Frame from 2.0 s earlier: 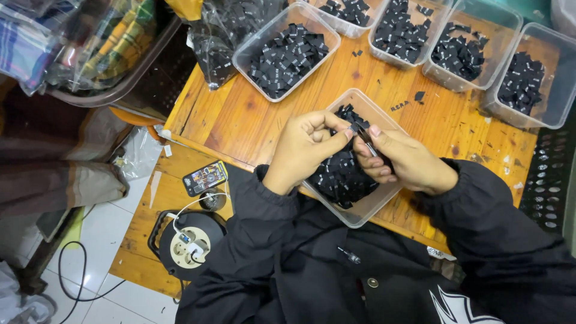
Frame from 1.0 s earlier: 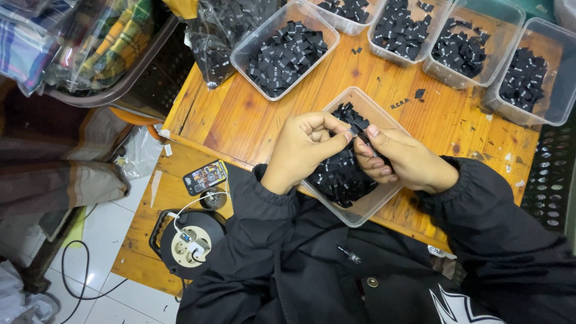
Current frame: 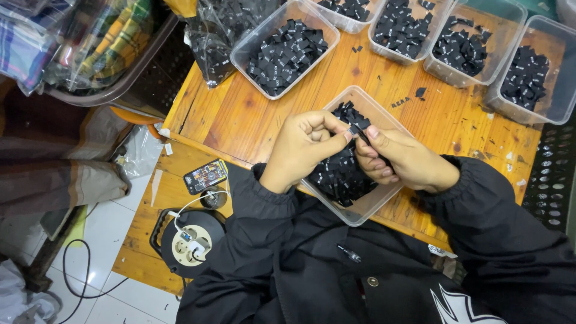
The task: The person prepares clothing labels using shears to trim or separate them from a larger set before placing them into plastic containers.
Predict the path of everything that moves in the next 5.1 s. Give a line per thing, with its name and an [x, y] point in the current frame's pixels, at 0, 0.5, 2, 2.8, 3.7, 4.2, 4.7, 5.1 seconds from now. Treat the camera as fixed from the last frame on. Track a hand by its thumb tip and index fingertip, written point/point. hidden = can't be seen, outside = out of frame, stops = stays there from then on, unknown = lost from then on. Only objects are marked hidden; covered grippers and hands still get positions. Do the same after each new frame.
black thread snips: [369, 143] [370, 143] [369, 145] [368, 145] [369, 145] [369, 144] [386, 130] [390, 125]
left hand: [347, 138]/[349, 132] [347, 139]/[350, 133] [348, 139]/[350, 132] [348, 139]/[351, 133] [350, 140]/[350, 134] [347, 139]/[350, 132] [358, 139]/[359, 127] [351, 141]/[349, 133]
right hand: [366, 124]/[372, 157] [367, 123]/[371, 157] [368, 125]/[373, 159] [367, 123]/[373, 159] [368, 125]/[372, 159] [368, 123]/[370, 159] [357, 150]/[357, 140] [363, 138]/[360, 134]

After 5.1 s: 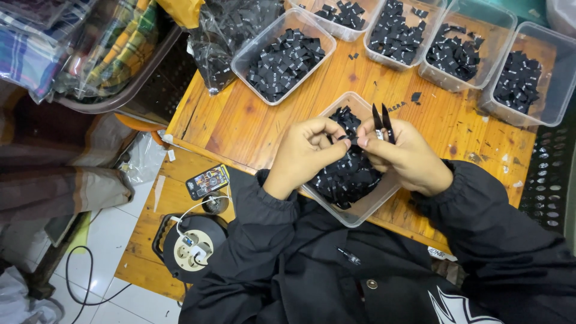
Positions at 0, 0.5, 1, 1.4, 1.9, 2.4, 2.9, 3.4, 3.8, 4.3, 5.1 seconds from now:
black thread snips: [384, 129] [368, 141] [369, 145] [368, 146] [368, 146] [368, 146] [378, 132] [391, 120] [348, 54] [373, 68] [374, 133]
small black clothing label: [353, 141] [349, 124] [354, 128] [354, 128] [353, 128] [352, 129] [347, 130] [359, 131] [316, 73] hidden hidden
small black clothing label: hidden hidden hidden hidden hidden hidden hidden hidden hidden [330, 134] [347, 141]
left hand: [347, 144]/[345, 136] [342, 127]/[343, 121] [349, 134]/[349, 125] [351, 135]/[350, 126] [345, 135]/[348, 127] [347, 133]/[348, 127] [341, 133]/[347, 126] [345, 141]/[350, 131] [328, 174]/[334, 159] [324, 142]/[331, 132] [328, 149]/[332, 134]
right hand: [359, 141]/[356, 137] [374, 129]/[355, 150] [368, 130]/[357, 154] [369, 128]/[359, 152] [368, 129]/[364, 152] [367, 129]/[364, 153] [380, 119]/[366, 139] [368, 128]/[365, 124] [320, 67]/[329, 64] [355, 64]/[346, 75] [348, 144]/[348, 138]

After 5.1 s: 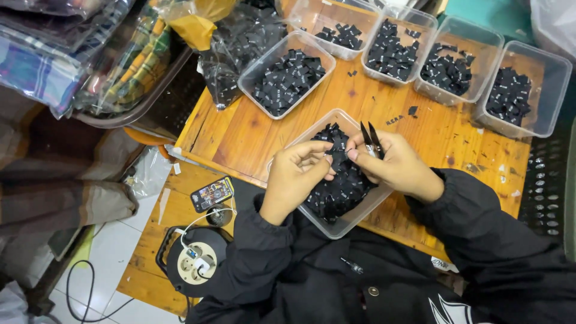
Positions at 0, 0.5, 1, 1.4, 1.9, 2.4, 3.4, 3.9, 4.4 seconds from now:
black thread snips: [373, 144] [372, 140] [363, 157] [357, 164] [359, 163] [358, 163] [358, 163] [358, 164] [367, 149]
left hand: [330, 159]/[333, 145] [330, 156]/[339, 148] [338, 154]/[340, 153] [339, 154]/[340, 157] [339, 154]/[340, 155] [339, 155]/[340, 156] [339, 157]/[340, 159] [338, 157]/[339, 159] [338, 152]/[342, 152]
right hand: [349, 154]/[348, 148] [354, 147]/[352, 149] [367, 137]/[348, 164] [355, 142]/[351, 173] [356, 141]/[355, 173] [355, 140]/[356, 173] [354, 141]/[358, 173] [353, 142]/[358, 172] [371, 128]/[354, 155]

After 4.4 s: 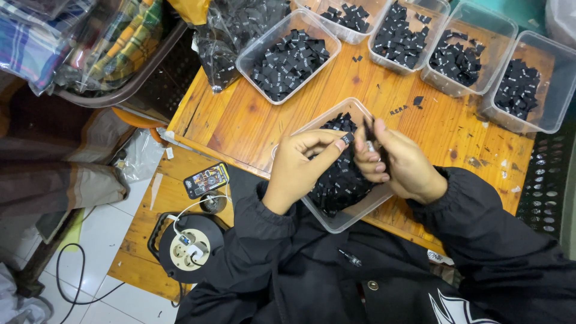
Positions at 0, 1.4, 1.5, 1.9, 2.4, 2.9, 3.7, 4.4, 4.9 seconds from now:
black thread snips: [372, 140] [363, 154] [361, 154] [360, 152] [358, 151] [358, 151] [376, 133] [394, 102] [356, 45]
small black clothing label: [347, 139] [342, 142] [342, 141] [345, 140] [345, 139] [345, 140] [346, 139] [354, 119] hidden
left hand: [342, 143]/[347, 143] [337, 141]/[343, 135] [335, 142]/[342, 135] [339, 141]/[344, 135] [343, 141]/[350, 136] [342, 141]/[349, 137] [344, 145]/[348, 129] [337, 168]/[335, 167] [330, 146]/[335, 150]
right hand: [378, 118]/[358, 146] [362, 135]/[345, 156] [359, 140]/[343, 159] [360, 135]/[354, 166] [359, 135]/[356, 166] [357, 136]/[359, 167] [352, 144]/[351, 144] [360, 111]/[363, 111] [330, 48]/[327, 54]

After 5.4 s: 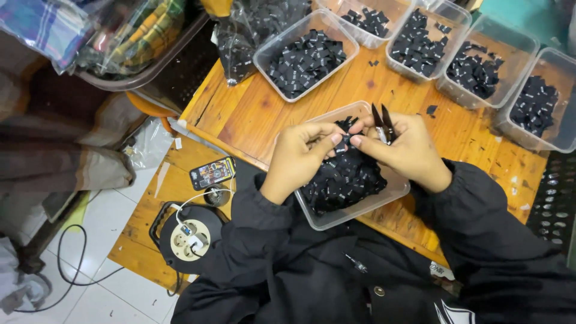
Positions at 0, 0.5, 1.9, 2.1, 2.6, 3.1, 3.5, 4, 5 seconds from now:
black thread snips: [383, 127] [381, 127] [391, 117] [386, 126] [364, 147] [363, 150] [364, 150] [368, 144] [378, 126]
small black clothing label: [347, 138] [351, 134] [355, 129] [352, 137] [348, 136] [349, 140] [350, 140] [350, 135] [340, 139]
left hand: [339, 134]/[344, 131] [335, 139]/[345, 129] [351, 138]/[349, 123] [354, 145]/[351, 135] [349, 139]/[348, 137] [347, 144]/[346, 143] [346, 145]/[347, 144] [348, 139]/[350, 136] [345, 144]/[342, 140]
right hand: [353, 140]/[354, 127] [355, 136]/[356, 129] [361, 131]/[362, 126] [358, 139]/[358, 133] [365, 134]/[355, 167] [358, 133]/[360, 166] [356, 134]/[364, 166] [370, 122]/[359, 156] [359, 136]/[356, 134]

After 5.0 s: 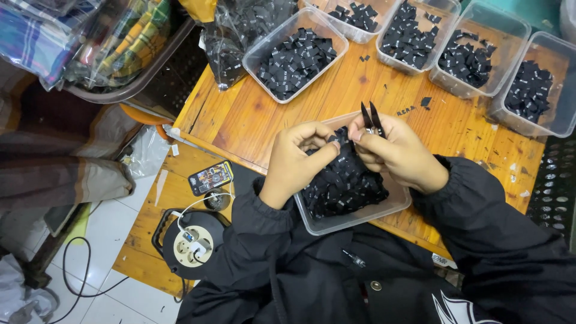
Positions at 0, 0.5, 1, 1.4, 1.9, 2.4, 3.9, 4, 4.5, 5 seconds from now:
black thread snips: [373, 124] [361, 141] [359, 143] [359, 143] [358, 144] [358, 144] outside outside [371, 123] [386, 124]
small black clothing label: [335, 140] [341, 130] [343, 130] [343, 131] [343, 132] [344, 133] hidden hidden hidden hidden
small black clothing label: hidden hidden hidden hidden hidden hidden [330, 141] [323, 127] [338, 125] [308, 122]
left hand: [340, 144]/[337, 141] [344, 136]/[342, 129] [346, 136]/[345, 129] [342, 136]/[341, 130] [344, 138]/[343, 132] [343, 138]/[342, 131] [329, 144]/[330, 143] [323, 131]/[325, 131] [333, 131]/[333, 129] [321, 127]/[318, 137]
right hand: [354, 135]/[351, 133] [365, 125]/[351, 153] [360, 127]/[356, 158] [358, 127]/[356, 157] [358, 126]/[359, 156] [355, 128]/[359, 158] outside/[380, 1] outside [343, 137]/[340, 125] [357, 127]/[357, 130]

